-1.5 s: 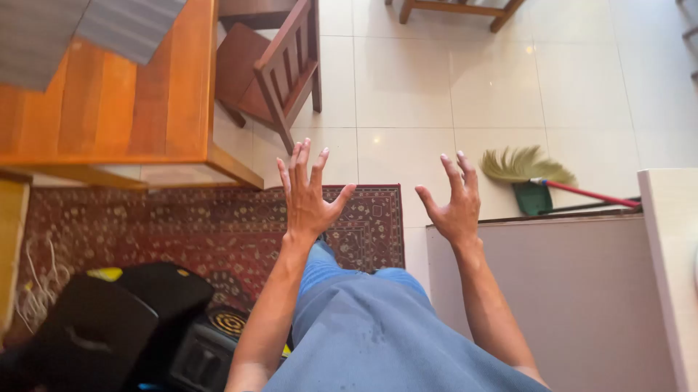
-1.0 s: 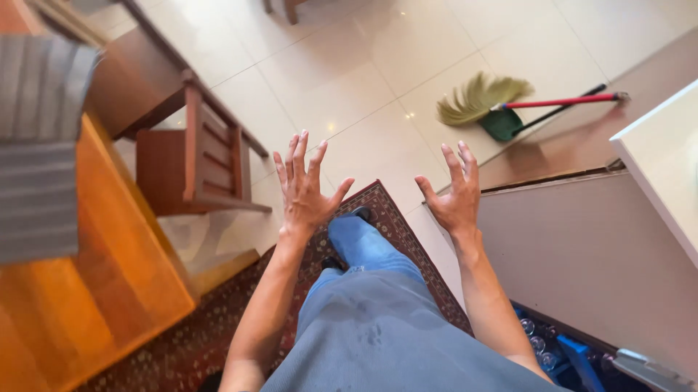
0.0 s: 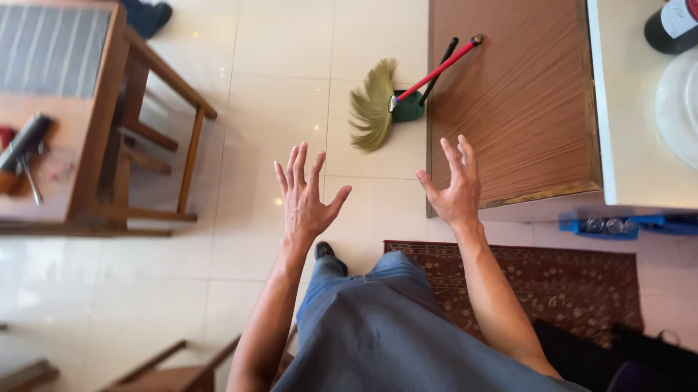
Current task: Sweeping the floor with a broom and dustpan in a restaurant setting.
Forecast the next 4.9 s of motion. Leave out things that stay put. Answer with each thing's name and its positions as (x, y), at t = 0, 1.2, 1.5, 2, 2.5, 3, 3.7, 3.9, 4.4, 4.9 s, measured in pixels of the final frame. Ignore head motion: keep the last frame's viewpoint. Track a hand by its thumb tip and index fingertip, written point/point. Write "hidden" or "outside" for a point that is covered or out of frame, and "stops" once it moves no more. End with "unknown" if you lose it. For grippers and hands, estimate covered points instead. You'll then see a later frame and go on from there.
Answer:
grass broom with red handle: (395, 101) (395, 101) (395, 101) (395, 101) (395, 101) (392, 109) (380, 151) (378, 173) (377, 247) (397, 304)
green dustpan with black handle: (409, 107) (409, 107) (409, 107) (409, 107) (405, 96) (397, 78) (405, 138) (411, 162) (421, 241) (450, 294)
left hand: (350, 188)/(322, 151) (421, 69)/(420, 40) (429, 73)/(427, 49) (443, 60)/(436, 51) (449, 52)/(447, 44) (436, 32)/(432, 22) (417, 49)/(408, 44) (419, 77)/(411, 70) (453, 192)/(446, 185) (504, 287)/(486, 275)
right hand: (416, 173)/(445, 139) (439, 67)/(460, 49) (439, 66)/(461, 52) (454, 74)/(457, 72) (442, 75)/(445, 78) (438, 65)/(436, 70) (423, 118)/(420, 122) (421, 154)/(419, 157) (422, 269)/(418, 269) (441, 371)/(434, 367)

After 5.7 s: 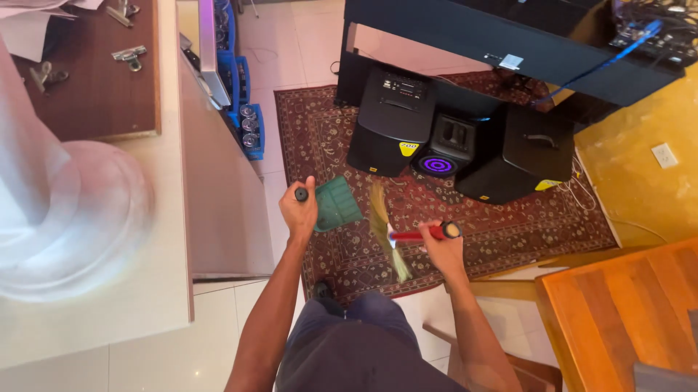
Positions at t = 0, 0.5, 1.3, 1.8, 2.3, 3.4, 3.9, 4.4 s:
grass broom with red handle: (393, 235) (369, 147) outside outside outside outside outside outside
green dustpan with black handle: (334, 204) (331, 122) outside outside outside outside outside outside
left hand: (312, 178)/(306, 198) (312, 100)/(307, 116) outside outside outside outside outside outside
right hand: (421, 225)/(420, 229) (395, 124)/(397, 134) outside outside outside outside outside outside

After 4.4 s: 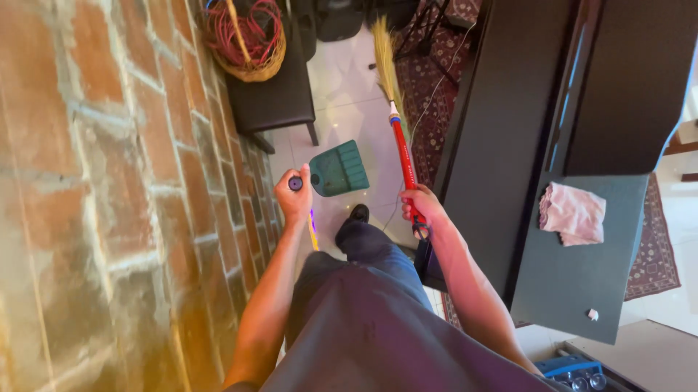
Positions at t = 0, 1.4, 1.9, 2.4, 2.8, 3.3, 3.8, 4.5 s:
grass broom with red handle: (395, 117) (398, 38) (394, 28) (402, 0) outside (375, 36) (374, 15) (354, 56)
green dustpan with black handle: (337, 170) (349, 73) (357, 40) (361, 14) (360, 0) (349, 10) (339, 26) (334, 37)
left hand: (305, 166)/(300, 183) (320, 97)/(319, 106) (339, 55)/(337, 65) (345, 33)/(344, 41) (346, 18)/(345, 24) (336, 40)/(338, 46) (330, 54)/(333, 60) (329, 62)/(331, 68)
right hand: (401, 194)/(406, 190) (402, 96)/(405, 96) (399, 82)/(403, 77) (405, 50)/(406, 48) (399, 37)/(402, 40) (388, 69)/(390, 71) (402, 56)/(402, 52) (379, 90)/(379, 90)

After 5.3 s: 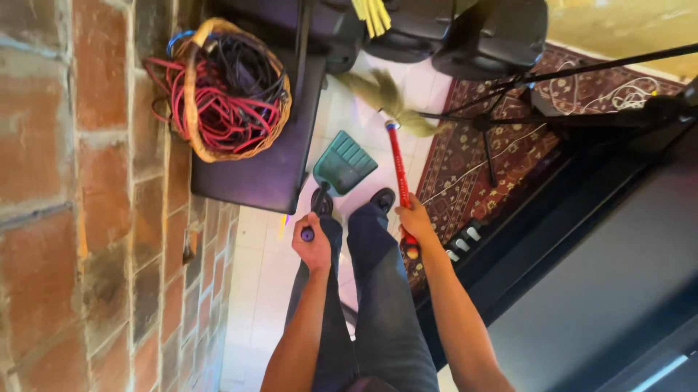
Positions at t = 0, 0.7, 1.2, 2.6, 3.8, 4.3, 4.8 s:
grass broom with red handle: (390, 125) (372, 152) (384, 136) (442, 199) (444, 222) (433, 244) (427, 247)
green dustpan with black handle: (344, 163) (345, 170) (341, 187) (380, 226) (415, 219) (401, 230) (425, 244)
left hand: (313, 215)/(315, 221) (311, 215)/(312, 218) (304, 227)/(305, 232) (333, 239)/(331, 243) (377, 222)/(367, 225) (355, 228)/(347, 231) (386, 242)/(375, 243)
right hand: (397, 210)/(403, 194) (382, 222)/(384, 209) (385, 199)/(389, 191) (404, 279)/(423, 263) (401, 254)/(407, 253) (370, 296)/(388, 293) (383, 272)/(386, 272)

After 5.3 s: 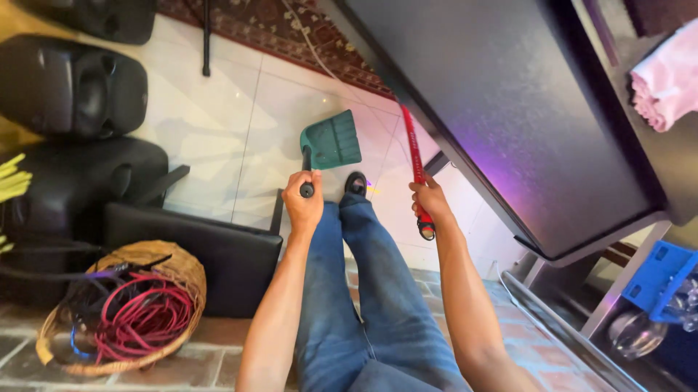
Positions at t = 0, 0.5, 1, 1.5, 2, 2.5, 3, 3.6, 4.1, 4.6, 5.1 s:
grass broom with red handle: (408, 118) (396, 123) (399, 129) (356, 133) (309, 132) (322, 96) (291, 150) (289, 128) (306, 184) (222, 159) (305, 176)
green dustpan with black handle: (329, 142) (357, 140) (319, 154) (318, 143) (252, 145) (255, 159) (306, 210) (281, 207) (318, 232) (268, 223) (314, 236)
left hand: (319, 172)/(312, 183) (343, 164)/(337, 175) (317, 179)/(310, 187) (298, 176)/(293, 184) (244, 196)/(245, 208) (267, 205)/(272, 216) (313, 251)/(324, 256) (301, 242)/(309, 248) (337, 267)/(345, 269) (307, 254)/(316, 258) (336, 267)/(344, 273)
right hand: (410, 185)/(416, 171) (407, 177)/(409, 179) (413, 198)/(411, 198) (358, 178)/(360, 186) (336, 185)/(344, 193) (364, 159)/(366, 154) (388, 197)/(375, 177) (341, 146)/(341, 140) (385, 215)/(381, 205) (295, 170)/(288, 152) (371, 186)/(369, 175)

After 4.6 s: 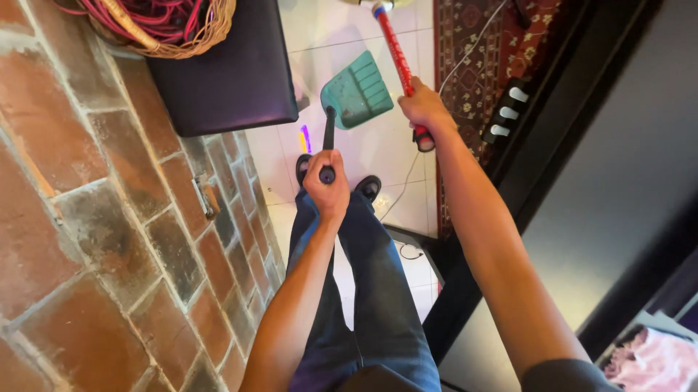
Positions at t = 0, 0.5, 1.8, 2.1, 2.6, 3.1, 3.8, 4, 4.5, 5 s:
grass broom with red handle: (382, 15) (374, 116) (357, 132) (368, 141) (395, 83) (352, 166) (362, 125) (357, 95) (349, 193) (273, 201)
green dustpan with black handle: (354, 93) (345, 151) (325, 171) (318, 196) (313, 149) (307, 201) (290, 210) (279, 201) (281, 238) (250, 267)
left hand: (336, 152)/(335, 163) (322, 191)/(319, 202) (306, 216)/(307, 222) (294, 236)/(296, 242) (297, 197)/(295, 207) (291, 242)/(291, 249) (274, 256)/(276, 263) (270, 252)/(273, 262) (273, 286)/(277, 294) (254, 318)/(259, 326)
right hand: (401, 100)/(409, 86) (397, 184)/(402, 178) (391, 198)/(395, 178) (396, 233)/(405, 214) (409, 125)/(413, 119) (373, 215)/(374, 216) (399, 212)/(399, 197) (385, 154)/(392, 144) (382, 243)/(383, 239) (332, 260)/(328, 250)

